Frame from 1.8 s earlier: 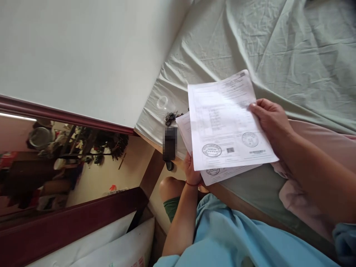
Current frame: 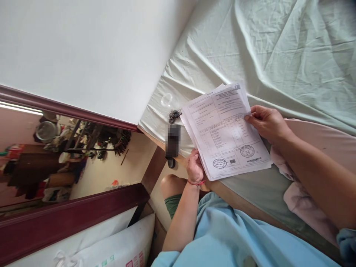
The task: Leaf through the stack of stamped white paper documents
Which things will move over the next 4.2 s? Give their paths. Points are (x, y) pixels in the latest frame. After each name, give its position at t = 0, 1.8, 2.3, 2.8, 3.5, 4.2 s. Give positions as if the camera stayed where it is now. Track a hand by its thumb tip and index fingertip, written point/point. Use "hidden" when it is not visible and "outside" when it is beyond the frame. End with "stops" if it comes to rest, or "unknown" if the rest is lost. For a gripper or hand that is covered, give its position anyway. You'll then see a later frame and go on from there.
stack of stamped white paper documents: (226, 133) (218, 147) (229, 146) (229, 132) stops
right hand: (241, 116)/(244, 118) (269, 100)/(269, 109) (266, 99)/(270, 107) (249, 111)/(255, 111) (248, 113)/(247, 113) (245, 114)/(247, 116)

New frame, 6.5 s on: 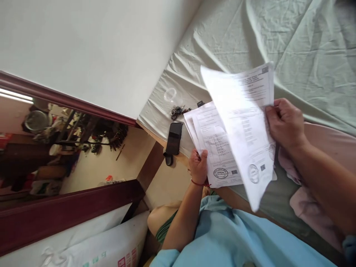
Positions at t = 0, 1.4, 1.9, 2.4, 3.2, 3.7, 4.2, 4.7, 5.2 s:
stack of stamped white paper documents: (234, 135) (239, 132) (250, 118) (234, 143) (243, 142) (239, 134) (240, 138) stops
left hand: (206, 149)/(205, 151) (200, 148)/(203, 156) (206, 148)/(203, 157) (205, 149)/(205, 154) (207, 149)/(205, 150) (201, 149)/(204, 149) (201, 150)/(205, 155) (204, 152)/(210, 150) (212, 156)/(212, 153)

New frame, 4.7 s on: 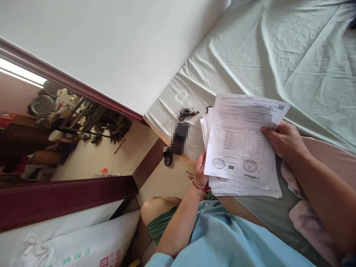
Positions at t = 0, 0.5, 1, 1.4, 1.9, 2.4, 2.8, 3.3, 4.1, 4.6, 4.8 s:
stack of stamped white paper documents: (243, 145) (243, 145) (241, 143) (242, 145) (243, 147) (242, 148) (242, 149) (241, 147) (240, 150) stops
left hand: (209, 155)/(214, 153) (216, 160)/(215, 156) (216, 158)/(214, 158) (210, 154)/(211, 159) (208, 153)/(210, 163) (209, 154)/(210, 164) (208, 154)/(211, 163) (208, 153)/(208, 164) (206, 153)/(207, 164) (206, 153)/(208, 164) (208, 154)/(210, 163)

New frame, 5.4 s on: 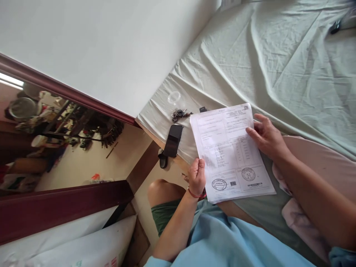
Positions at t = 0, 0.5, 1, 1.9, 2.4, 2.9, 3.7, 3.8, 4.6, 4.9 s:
stack of stamped white paper documents: (231, 153) (239, 154) (241, 158) (244, 163) (245, 162) (246, 169) (233, 144) (232, 147) stops
left hand: (202, 159)/(203, 169) (208, 156)/(212, 160) (203, 132)/(204, 138) (208, 134)/(207, 140) (210, 133)/(209, 137) (209, 137)/(209, 143) (206, 145)/(212, 146) (206, 148)/(210, 149) (206, 151)/(207, 148) (202, 150)/(206, 147)
right hand: (245, 129)/(249, 116) (252, 126)/(248, 125) (252, 122)/(249, 128) (250, 121)/(247, 109) (216, 130)/(201, 127) (227, 120)/(219, 110) (250, 128)/(248, 130) (248, 129)/(245, 134) (248, 132)/(252, 134) (253, 128)/(253, 130)

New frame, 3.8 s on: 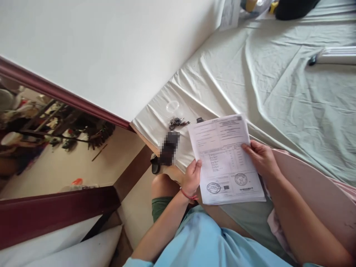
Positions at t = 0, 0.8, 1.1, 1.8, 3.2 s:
right hand: (241, 144)/(239, 147) (241, 145)/(244, 147) (245, 142)/(245, 143) (250, 140)/(252, 142) (245, 145)/(244, 140)

